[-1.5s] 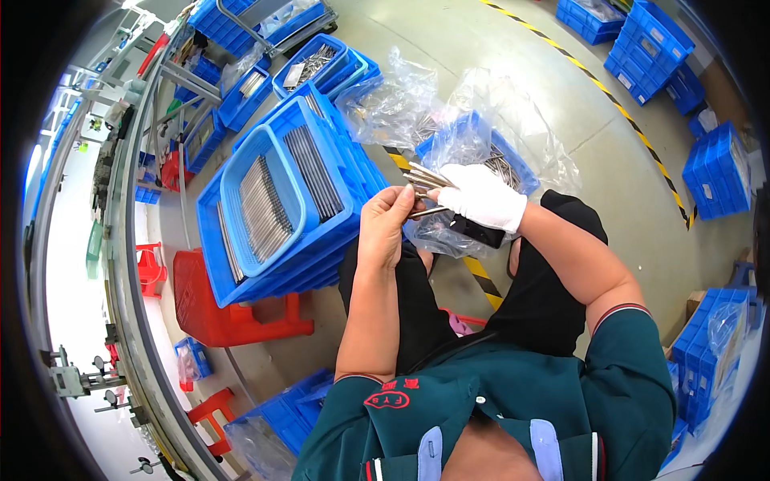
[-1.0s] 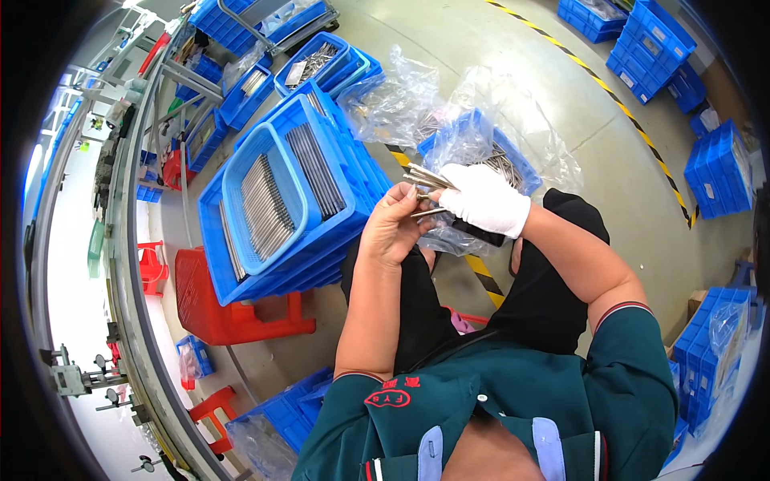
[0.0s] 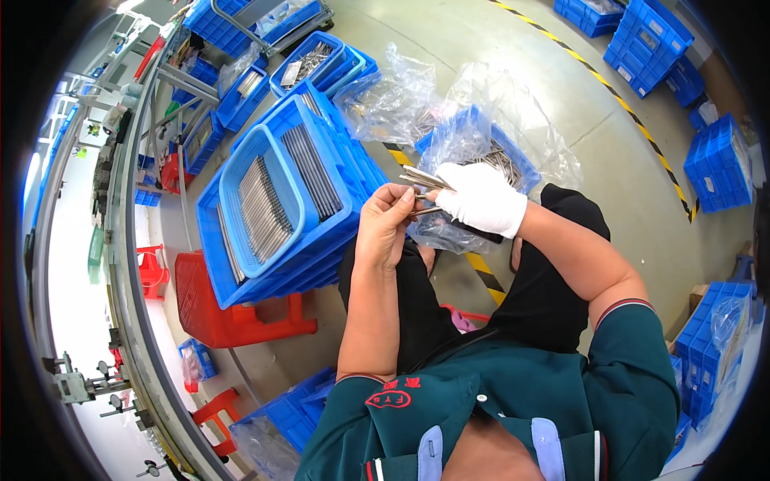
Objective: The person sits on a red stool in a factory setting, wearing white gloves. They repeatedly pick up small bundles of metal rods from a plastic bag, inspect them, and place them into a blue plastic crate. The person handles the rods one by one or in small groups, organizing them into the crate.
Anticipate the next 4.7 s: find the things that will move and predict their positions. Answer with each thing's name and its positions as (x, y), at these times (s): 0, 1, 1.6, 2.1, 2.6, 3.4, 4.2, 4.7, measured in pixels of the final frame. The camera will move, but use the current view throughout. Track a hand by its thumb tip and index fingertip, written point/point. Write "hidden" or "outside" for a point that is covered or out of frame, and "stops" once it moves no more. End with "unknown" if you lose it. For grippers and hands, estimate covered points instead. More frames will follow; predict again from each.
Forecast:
bundle of metal rods: (427, 182) (429, 181) (465, 176) (476, 163) (531, 132) (566, 150) (546, 143) (486, 124)
left hand: (409, 192)/(411, 193) (417, 191)/(417, 194) (359, 179)/(369, 196) (482, 177)/(479, 191) (504, 122)/(502, 138) (373, 123)/(374, 132) (421, 94)/(424, 92) (425, 126)/(433, 124)
right hand: (436, 196)/(449, 189) (436, 199)/(446, 191) (467, 190)/(468, 189) (481, 178)/(478, 178) (536, 141)/(530, 149) (562, 158)/(564, 166) (546, 154)/(547, 162) (487, 134)/(487, 146)

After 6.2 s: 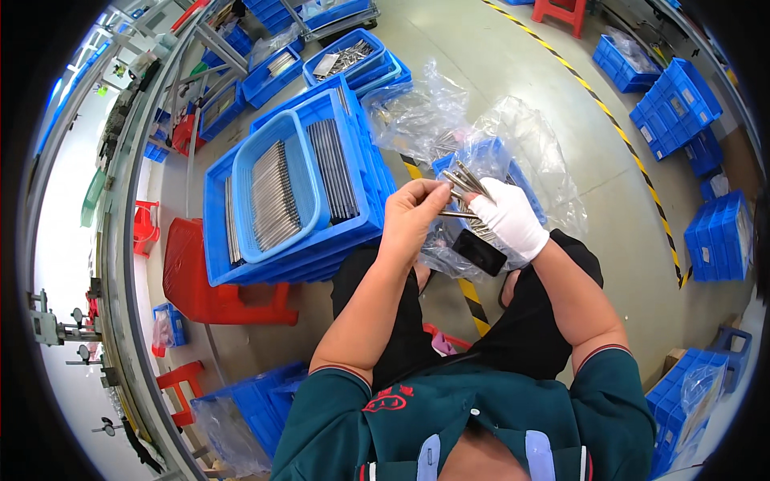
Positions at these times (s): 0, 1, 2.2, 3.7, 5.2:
bundle of metal rods: (469, 189) (467, 204) (466, 206) (455, 220) (413, 127)
clear plastic bag: (499, 174) (499, 174) (499, 174) (499, 174) (484, 181)
left hand: (448, 191)/(448, 187) (435, 198)/(436, 192) (441, 201)/(444, 197) (434, 193)/(435, 194) (427, 179)/(436, 194)
right hand: (469, 198)/(474, 198) (470, 215)/(471, 224) (470, 216)/(471, 227) (458, 231)/(466, 238) (394, 162)/(396, 146)

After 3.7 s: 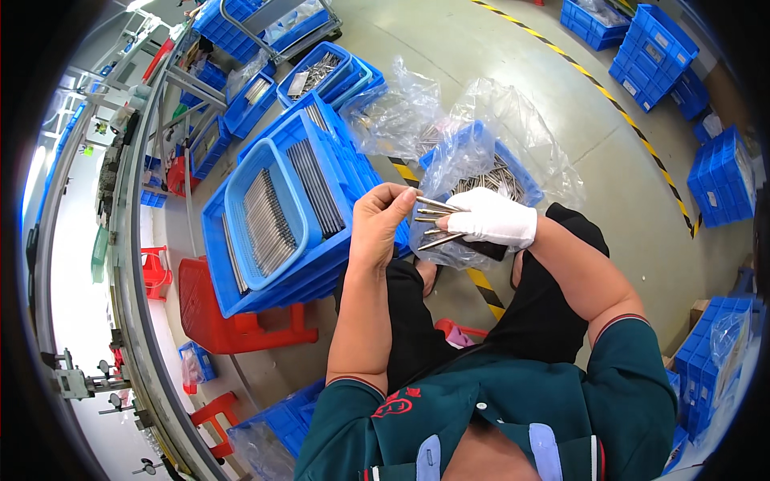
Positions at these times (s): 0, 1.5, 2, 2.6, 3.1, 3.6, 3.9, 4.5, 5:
bundle of metal rods: (440, 215) (371, 137) (253, 190) (254, 191) (257, 189) (256, 191) (254, 194) (259, 178) (259, 178)
clear plastic bag: (491, 158) (451, 181) (449, 196) (444, 198) (436, 202) (437, 202) (436, 205) (469, 168) (487, 162)
left hand: (413, 193)/(416, 193) (408, 180)/(420, 193) (450, 188)/(451, 183) (461, 194)/(463, 182) (459, 201)/(453, 183) (459, 198)/(457, 176) (460, 196)/(457, 176) (408, 188)/(415, 192) (415, 187)/(424, 193)
right hand: (442, 226)/(455, 231) (364, 172)/(364, 155) (261, 189)/(263, 183) (255, 193)/(255, 189) (256, 187)/(260, 186) (255, 186)/(256, 188) (254, 189)/(254, 191) (437, 114)/(435, 110) (485, 202)/(486, 203)

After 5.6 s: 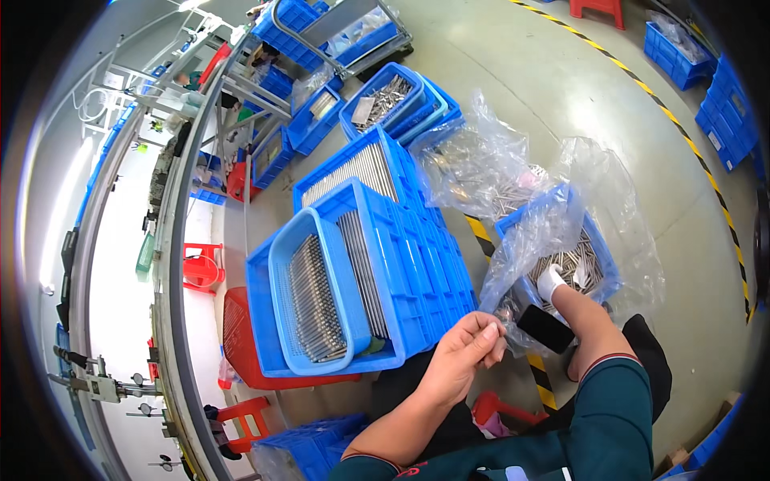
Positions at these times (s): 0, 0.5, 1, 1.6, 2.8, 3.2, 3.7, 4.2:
bundle of metal rods: hidden hidden hidden hidden (564, 330) (543, 324) (512, 353) (505, 352)
small metal ring gauge: hidden hidden hidden hidden (512, 287) (500, 280) (491, 285) (479, 290)
left hand: (491, 327)/(502, 332) (498, 329)/(506, 334) (501, 331)/(510, 336) (498, 321)/(508, 325) (502, 276)/(532, 278) (487, 274)/(507, 285) (500, 284)/(521, 296) (463, 276)/(483, 296)
right hand: (545, 287)/(549, 284) (551, 287)/(553, 284) (553, 287)/(554, 285) (563, 274)/(566, 273) (552, 327)/(543, 323) (520, 318)/(524, 308) (509, 365)/(522, 373) (517, 355)/(513, 366)

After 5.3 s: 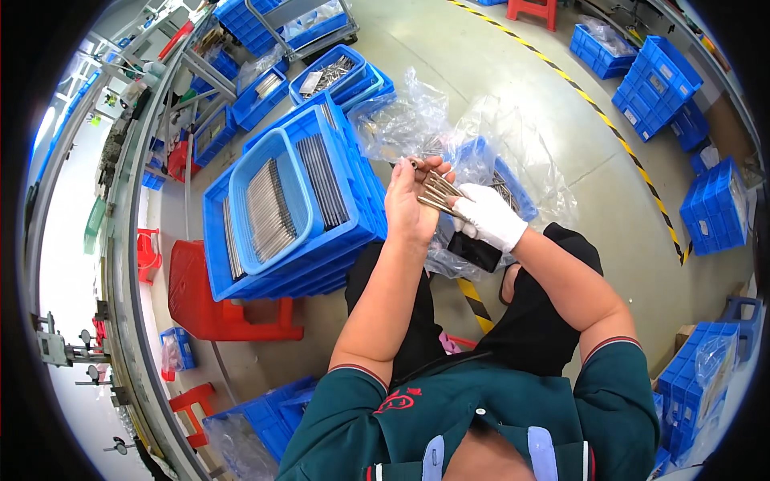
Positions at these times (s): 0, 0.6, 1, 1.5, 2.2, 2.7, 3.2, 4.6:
bundle of metal rods: (440, 194) (461, 175) (472, 165) (465, 168) (462, 173) (458, 183) (454, 185) (456, 178)
small metal ring gauge: (415, 164) (415, 174) (431, 181) (441, 187) (432, 176) (437, 189) (435, 191) (417, 177)
left hand: (404, 161)/(419, 164) (405, 164)/(414, 169) (423, 173)/(434, 177) (433, 178)/(444, 183) (423, 173)/(429, 179) (434, 183)/(431, 194) (432, 188)/(431, 195) (415, 176)/(419, 182)
right hand: (451, 201)/(457, 214) (466, 186)/(470, 198) (473, 177)/(479, 187) (465, 178)/(473, 182) (465, 183)/(472, 184) (462, 194)/(472, 195) stops

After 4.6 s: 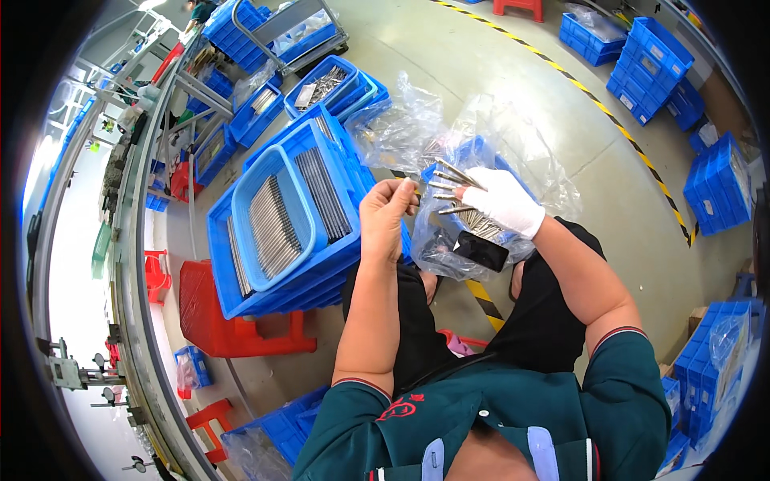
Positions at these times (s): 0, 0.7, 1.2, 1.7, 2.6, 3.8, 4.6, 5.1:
bundle of metal rods: (454, 182) (450, 195) (447, 194) (445, 195) (442, 205) (443, 202) (440, 221) (441, 219)
small metal ring gauge: (415, 184) (424, 197) (420, 193) (420, 194) (422, 194) (425, 192) (416, 202) hidden
left hand: (413, 183)/(418, 189) (419, 190)/(425, 196) (411, 186)/(423, 190) (416, 191)/(424, 191) (421, 193)/(422, 195) (424, 194)/(425, 192) (415, 201)/(416, 199) (400, 191)/(404, 195)
right hand: (460, 194)/(466, 197) (455, 205)/(464, 209) (454, 204)/(461, 206) (452, 204)/(458, 208) (450, 215)/(460, 213) (448, 212)/(458, 211) (448, 227)/(455, 225) (449, 224)/(456, 224)

